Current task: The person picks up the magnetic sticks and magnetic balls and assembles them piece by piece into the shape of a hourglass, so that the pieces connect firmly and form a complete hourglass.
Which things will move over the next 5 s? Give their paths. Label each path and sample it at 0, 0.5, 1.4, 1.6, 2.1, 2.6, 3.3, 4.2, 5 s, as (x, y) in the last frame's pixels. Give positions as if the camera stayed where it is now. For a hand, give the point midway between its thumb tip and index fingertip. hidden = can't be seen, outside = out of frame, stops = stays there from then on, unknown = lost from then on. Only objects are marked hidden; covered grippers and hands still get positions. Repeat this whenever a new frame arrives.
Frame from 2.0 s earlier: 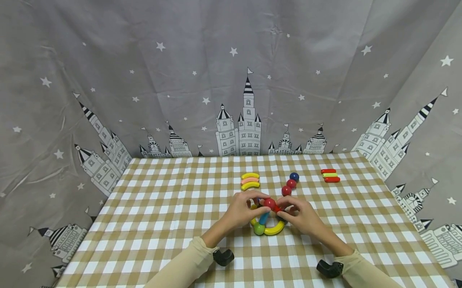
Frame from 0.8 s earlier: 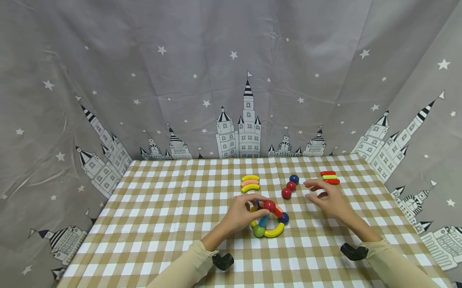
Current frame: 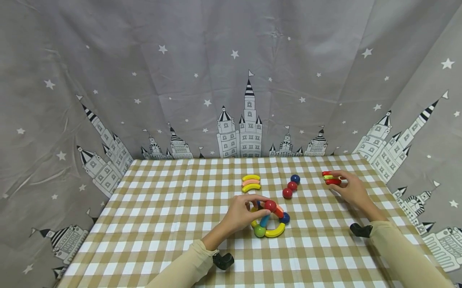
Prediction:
red magnetic stick: (333, 182) (332, 183) (330, 184) (328, 185) (316, 184) (298, 189) (274, 197) (268, 199) (268, 199)
right hand: (320, 180) (320, 183) (319, 184) (317, 183) (305, 181) (287, 187) (265, 195) (257, 199) (257, 198)

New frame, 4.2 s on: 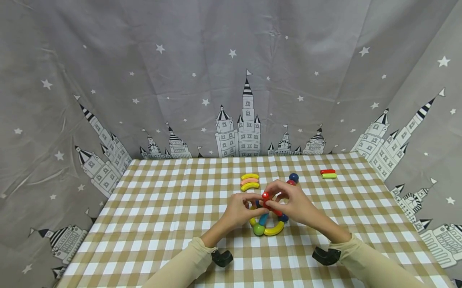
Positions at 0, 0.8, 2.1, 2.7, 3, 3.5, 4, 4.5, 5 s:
light green magnetic stick: (329, 176) (329, 176) (329, 176) (329, 175) (328, 175) (328, 178) (328, 179) (326, 180) (316, 178)
right hand: (256, 198) (255, 197) (310, 172) (318, 173) (318, 174) (317, 177) (315, 178) (313, 178) (306, 179)

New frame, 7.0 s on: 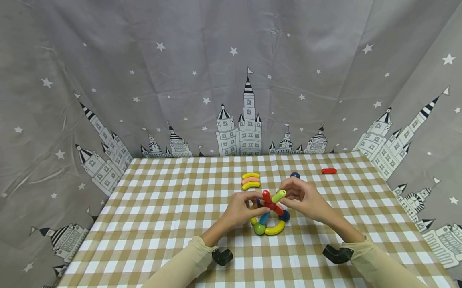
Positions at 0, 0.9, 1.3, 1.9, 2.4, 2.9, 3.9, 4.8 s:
blue magnetic ball: (295, 176) (295, 176) (295, 176) (295, 176) (297, 176) (300, 171) (287, 188) (285, 187)
right hand: (271, 195) (287, 179) (289, 176) (287, 175) (288, 175) (291, 172) (280, 189) (278, 188)

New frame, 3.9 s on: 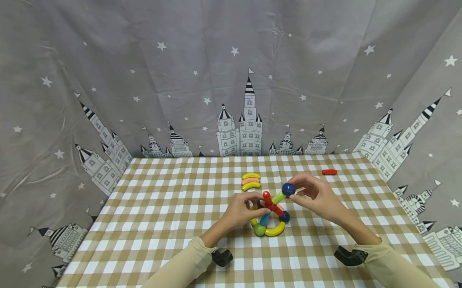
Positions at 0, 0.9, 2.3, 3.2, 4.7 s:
magnetic hourglass base assembly: (269, 220) (269, 220) (297, 227) stops
red magnetic stick: (268, 198) (266, 198) (296, 204) stops
light green magnetic stick: (279, 197) (277, 197) (308, 204) stops
blue magnetic ball: (288, 189) (286, 188) (319, 195) stops
left hand: (261, 204) (261, 205) (289, 211) (275, 201) (280, 190)
right hand: (281, 190) (278, 189) (310, 195) (292, 205) (289, 205)

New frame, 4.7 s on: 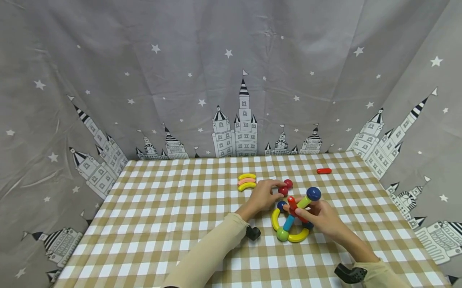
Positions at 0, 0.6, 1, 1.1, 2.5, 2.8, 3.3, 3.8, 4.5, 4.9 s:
magnetic hourglass base assembly: (292, 224) (292, 224) (292, 224) (292, 224) (297, 227) (297, 227) (294, 225) (286, 218) stops
light green magnetic stick: (304, 202) (304, 202) (304, 202) (304, 202) (311, 206) (311, 206) (307, 204) (297, 196) stops
blue magnetic ball: (313, 194) (314, 194) (314, 194) (314, 194) (321, 197) (321, 198) (318, 196) (306, 187) stops
red magnetic ball: (283, 190) (283, 191) (279, 187) (279, 186) (295, 198) (295, 198) (294, 199) (284, 192) stops
left hand: (276, 190) (276, 190) (273, 187) (272, 186) (288, 199) (288, 199) (287, 199) (276, 192) (244, 184) (242, 187)

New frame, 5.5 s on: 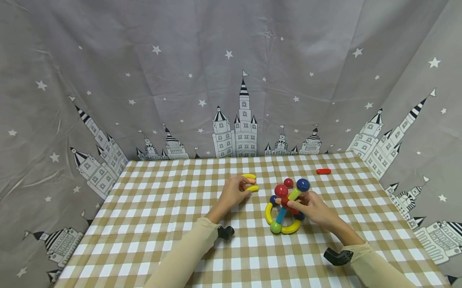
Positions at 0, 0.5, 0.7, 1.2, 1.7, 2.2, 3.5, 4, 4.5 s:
blue magnetic ball: (303, 185) (303, 185) (302, 185) (300, 184) (301, 184) (301, 184) (297, 177) (296, 176) (291, 175)
yellow curved magnetic stick: (251, 189) (252, 190) (253, 188) (264, 181) (278, 177) (282, 175) (284, 177) stops
left hand: (242, 187) (245, 189) (246, 187) (259, 180) (271, 175) (275, 174) (275, 176) stops
right hand: (278, 201) (277, 200) (277, 200) (277, 198) (277, 195) (277, 194) (280, 189) stops

